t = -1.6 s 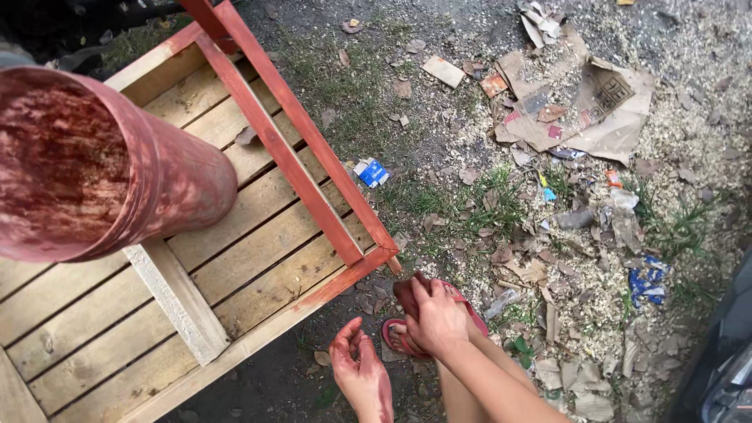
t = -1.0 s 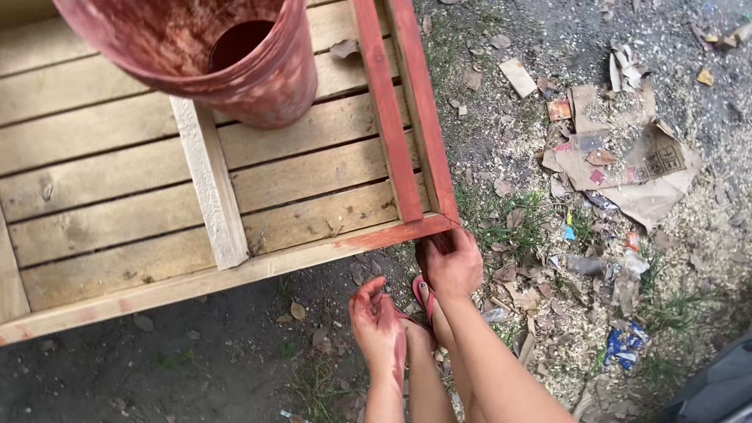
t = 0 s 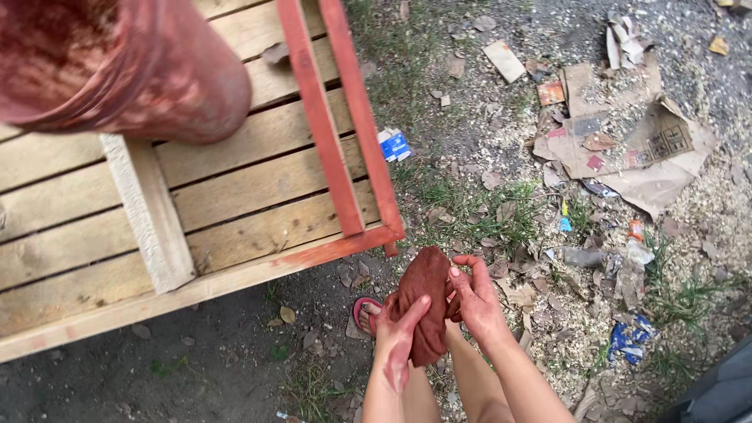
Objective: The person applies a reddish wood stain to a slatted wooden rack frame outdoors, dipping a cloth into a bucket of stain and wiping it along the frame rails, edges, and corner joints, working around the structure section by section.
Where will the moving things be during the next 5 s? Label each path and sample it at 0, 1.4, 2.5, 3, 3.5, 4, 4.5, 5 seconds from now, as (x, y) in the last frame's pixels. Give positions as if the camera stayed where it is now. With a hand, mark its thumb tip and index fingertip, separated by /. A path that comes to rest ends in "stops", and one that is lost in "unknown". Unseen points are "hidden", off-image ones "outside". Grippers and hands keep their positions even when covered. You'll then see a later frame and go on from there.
red-stained cloth: (425, 301) (421, 296) (421, 292) (413, 280) (411, 278) (406, 275) (409, 282) (371, 288)
left hand: (429, 297)/(418, 281) (418, 275)/(407, 269) (415, 284)/(398, 276) (410, 272)/(391, 262) (410, 271)/(393, 260) (404, 270)/(383, 257) (408, 284)/(389, 269) (372, 288)/(331, 272)
right hand: (450, 270)/(450, 264) (412, 251)/(404, 236) (403, 265)/(388, 253) (401, 248)/(393, 230) (404, 242)/(401, 227) (400, 237)/(392, 221) (413, 255)/(399, 241) (395, 261)/(387, 247)

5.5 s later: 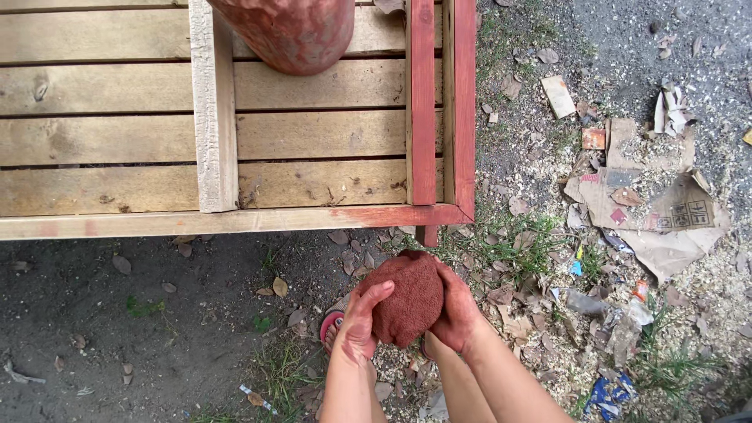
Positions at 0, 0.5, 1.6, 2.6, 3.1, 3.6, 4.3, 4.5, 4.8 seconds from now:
red-stained cloth: (405, 297) (397, 292) (416, 240) (407, 236) (414, 238) (406, 226) (394, 237) (402, 229) (411, 255)
left hand: (390, 285)/(395, 266) (381, 287)/(392, 271) (435, 228)/(394, 211) (421, 211)/(382, 201) (429, 230)/(398, 209) (416, 213)/(388, 199) (413, 231)/(385, 216) (415, 221)/(393, 195) (423, 262)/(403, 228)
right hand: (435, 258)/(409, 252) (424, 249)/(395, 259) (441, 243)/(435, 249) (453, 248)/(448, 249) (454, 249)/(449, 251) (458, 234)/(453, 236) (456, 256)/(451, 256) (459, 253)/(453, 252) (458, 265)/(451, 263)

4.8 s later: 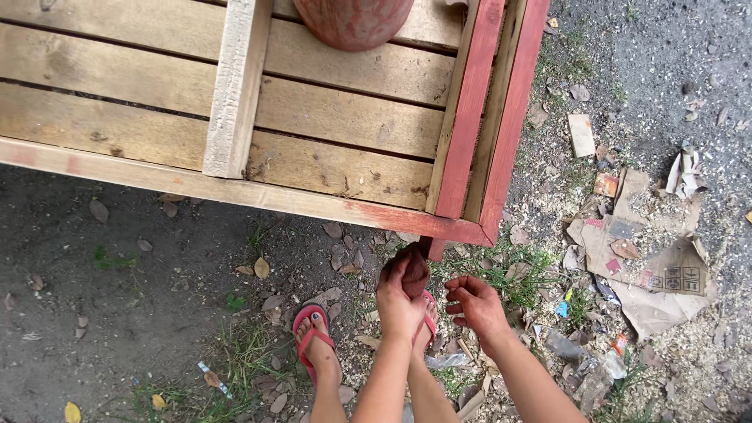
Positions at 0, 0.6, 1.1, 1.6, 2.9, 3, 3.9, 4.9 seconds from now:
red-stained cloth: (411, 271) (420, 279) (405, 309) (382, 320) (459, 300) (462, 297) (442, 289) (339, 272)
left hand: (422, 281)/(409, 242) (422, 261)/(422, 250) (411, 289)/(423, 281) (382, 310)/(396, 301) (307, 312)/(288, 287) (274, 300)/(260, 274) (271, 258)/(272, 242) (185, 226)/(178, 211)
right hand: (453, 290)/(447, 286) (462, 315)/(456, 308) (455, 312)/(448, 303) (439, 315)/(433, 309) (471, 292)/(481, 281) (468, 289)/(508, 285) (421, 287)/(479, 275) (318, 279)/(347, 249)

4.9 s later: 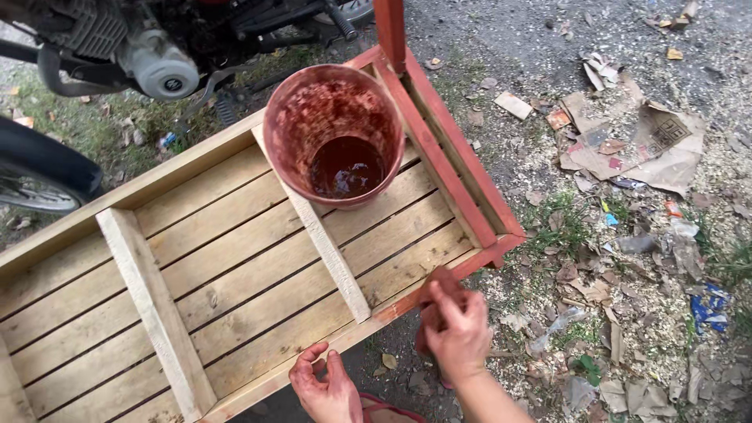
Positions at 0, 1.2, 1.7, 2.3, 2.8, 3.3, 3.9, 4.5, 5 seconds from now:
red-stained cloth: (437, 303) (408, 328) (304, 384) (381, 323) (350, 352) (442, 299) (536, 248) (468, 246) (426, 187)
left hand: (332, 349)/(323, 343) (353, 347)/(350, 335) (256, 379)/(253, 369) (263, 389)/(255, 379) (286, 347)/(282, 341) (381, 322)/(376, 314) (385, 287)/(379, 277) (343, 206)/(309, 203) (360, 201)/(327, 188)
right hand: (429, 317)/(431, 286) (419, 338)/(397, 313) (304, 413)/(296, 376) (380, 341)/(371, 313) (363, 377)/(339, 353) (445, 310)/(440, 285) (531, 248)/(534, 223) (474, 235)/(491, 206) (425, 192)/(436, 139)

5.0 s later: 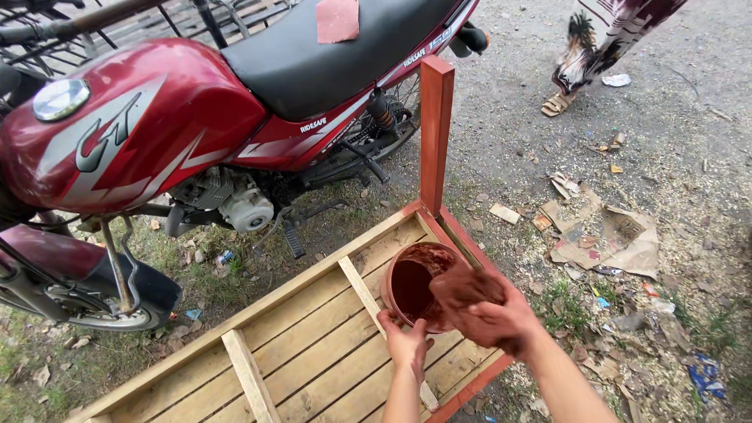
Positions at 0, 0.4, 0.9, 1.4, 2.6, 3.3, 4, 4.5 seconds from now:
red-stained cloth: (472, 304) (442, 294) (454, 289) (470, 275) (377, 257) (380, 243) (364, 254) (386, 243)
red-stained plastic bucket: (423, 287) (432, 303) (444, 290) (455, 290) stops
left hand: (424, 315)/(396, 306) (438, 339)/(413, 325) (439, 321)/(419, 311) (415, 297)/(411, 304) (343, 247)/(350, 237) (328, 286)/(328, 280) stops
right hand: (475, 309)/(472, 271) (423, 306)/(420, 276) (447, 286)/(442, 262) (467, 267)/(450, 256) (384, 262)/(382, 246) (381, 251)/(380, 235) (374, 259)/(369, 243) (391, 250)/(393, 231)

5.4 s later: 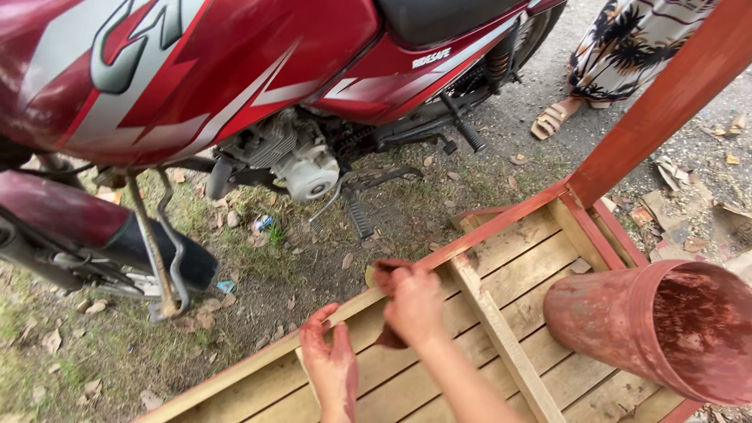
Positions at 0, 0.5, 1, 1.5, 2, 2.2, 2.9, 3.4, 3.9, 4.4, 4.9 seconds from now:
red-stained cloth: (390, 294) (421, 289) (271, 360) (452, 245) (346, 332) (469, 259) (464, 247) (496, 334) (473, 294) (501, 350) (469, 302)
left hand: (342, 325)/(335, 311) (288, 359)/(279, 346) (251, 390)/(238, 379) (292, 361)/(285, 349) (297, 354)/(289, 345) (326, 337)/(319, 324) (414, 339)/(403, 320) (440, 359)/(424, 304) (432, 363)/(415, 302) (430, 359)/(413, 300) (426, 362)/(411, 300)
right hand: (399, 295)/(394, 279) (422, 285)/(420, 275) (284, 359)/(273, 344) (443, 251)/(446, 238) (350, 327)/(332, 320) (469, 264)/(456, 251) (474, 245)/(461, 231) (509, 353)/(493, 329) (461, 293)/(467, 270) (494, 354)/(490, 330) (474, 312)/(468, 289)

